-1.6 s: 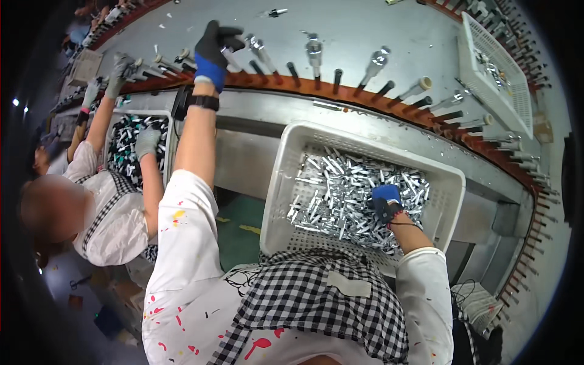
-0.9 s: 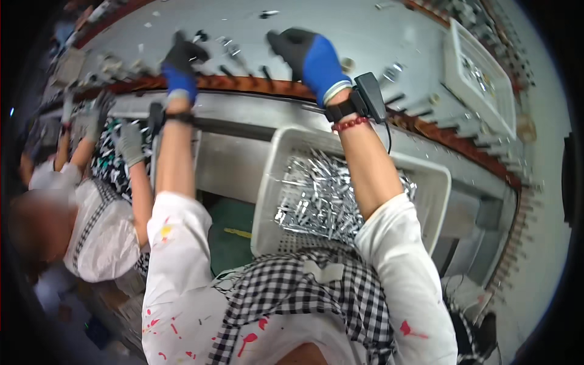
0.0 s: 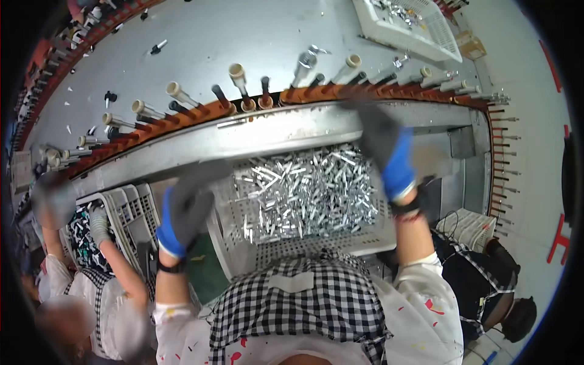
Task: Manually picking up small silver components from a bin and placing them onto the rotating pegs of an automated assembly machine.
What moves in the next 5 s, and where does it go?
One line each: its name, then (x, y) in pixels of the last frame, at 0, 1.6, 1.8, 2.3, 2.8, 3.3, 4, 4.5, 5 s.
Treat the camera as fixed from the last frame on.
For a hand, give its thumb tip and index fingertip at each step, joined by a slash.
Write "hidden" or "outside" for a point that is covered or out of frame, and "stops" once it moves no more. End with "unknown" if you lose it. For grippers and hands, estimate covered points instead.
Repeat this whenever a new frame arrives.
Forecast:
silver pump component: hidden hidden (361, 238) (371, 253) hidden hidden hidden hidden hidden
left hand: (209, 191)/(215, 171) (251, 45)/(242, 75) (267, 157)/(261, 158) (274, 200)/(272, 200) (262, 198)/(261, 190) (232, 122)/(237, 112) (251, 57)/(246, 43) (253, 133)/(250, 136) (264, 137)/(271, 134)
right hand: (352, 119)/(345, 103) (332, 192)/(315, 182) (352, 193)/(338, 193) (392, 204)/(374, 199) (322, 189)/(314, 183) (302, 205)/(297, 200) (293, 206)/(293, 207) (332, 180)/(328, 172) (389, 189)/(381, 176)

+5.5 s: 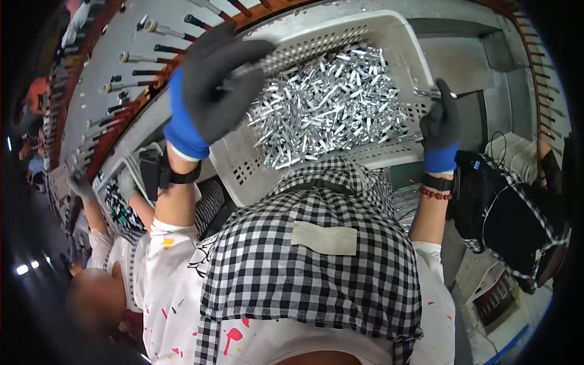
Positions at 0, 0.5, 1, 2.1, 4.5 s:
silver pump component: (434, 93) (434, 115) (406, 112) hidden hidden
left hand: (214, 51)/(219, 30) (186, 42)/(197, 38) (209, 9)/(224, 6) (243, 60)/(248, 46) outside
right hand: (439, 104)/(437, 81) (438, 115)/(438, 100) (425, 108)/(421, 98) (452, 206)/(458, 198) (337, 69)/(335, 57)

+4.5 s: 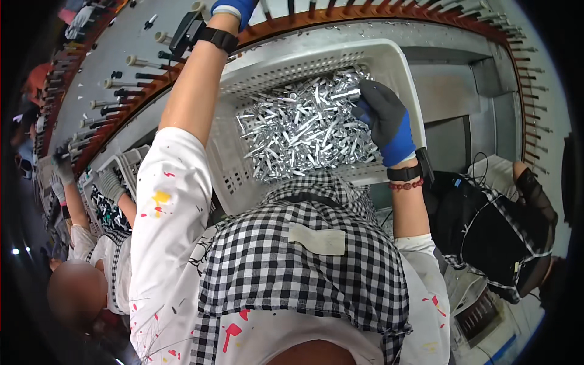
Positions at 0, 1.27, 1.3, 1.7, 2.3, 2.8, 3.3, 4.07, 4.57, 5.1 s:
silver pump component: (347, 95) (435, 293) (426, 291) hidden hidden hidden hidden hidden hidden hidden
left hand: outside outside outside outside (314, 31)/(320, 22) outside outside unknown
right hand: (361, 102)/(360, 90) (433, 293)/(435, 296) (432, 295)/(434, 298) (429, 164)/(437, 155) (379, 79)/(386, 63) (409, 143)/(417, 135) (409, 138)/(415, 130) (406, 139)/(412, 131) (413, 140)/(417, 134) (441, 19)/(431, 9)

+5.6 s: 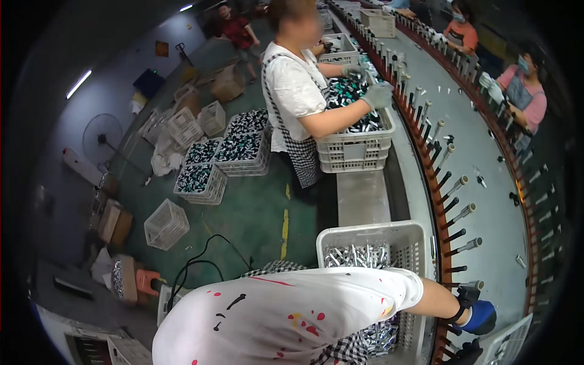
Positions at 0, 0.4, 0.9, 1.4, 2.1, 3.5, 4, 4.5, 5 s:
left hand: (482, 329)/(483, 326) (480, 315)/(477, 315) (350, 325)/(357, 328) (334, 279)/(340, 276) (335, 275)/(331, 271) (335, 266)/(341, 267) (331, 269)/(339, 270) (349, 351)/(361, 344) (354, 341)/(348, 340)
right hand: (505, 306)/(501, 298) (421, 346)/(428, 334) (486, 346)/(489, 335) outside/(470, 363) (483, 356)/(474, 349) (480, 352)/(469, 348) unknown

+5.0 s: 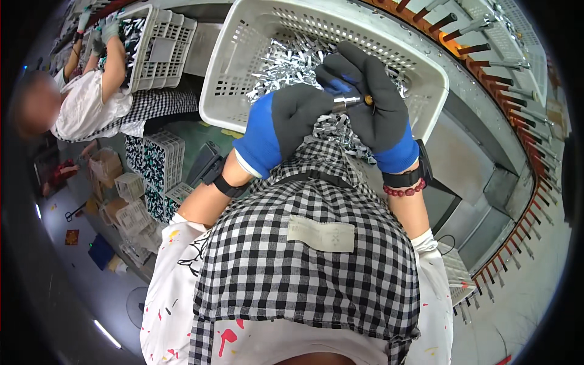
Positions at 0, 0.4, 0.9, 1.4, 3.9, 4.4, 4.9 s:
silver component with amber end: (350, 101) (345, 101) (363, 111) (341, 84) hidden hidden hidden
left hand: (327, 100)/(329, 109) (335, 105)/(328, 103) (348, 108)/(359, 100) (334, 84)/(332, 75) (332, 83)/(334, 81) (351, 74)/(340, 73) (351, 73)/(347, 73)
right hand: (355, 86)/(347, 46) (341, 90)/(334, 48) (360, 88)/(342, 63) (381, 67)/(381, 52) unknown

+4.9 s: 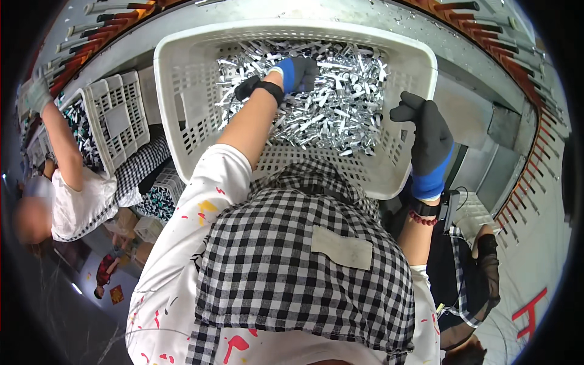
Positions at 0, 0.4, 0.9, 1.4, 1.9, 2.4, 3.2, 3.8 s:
silver pump component: hidden hidden (324, 78) (371, 47) (391, 47) (406, 57) (381, 112) hidden
left hand: (316, 65)/(313, 69) (319, 65)/(314, 74) (315, 85)/(302, 78) unknown
right hand: (430, 107)/(406, 98) (407, 112)/(393, 100) (343, 76)/(336, 66) (393, 71)/(383, 57) (401, 84)/(396, 65) (426, 90)/(416, 75) (401, 126)/(398, 114) (362, 271)/(363, 270)

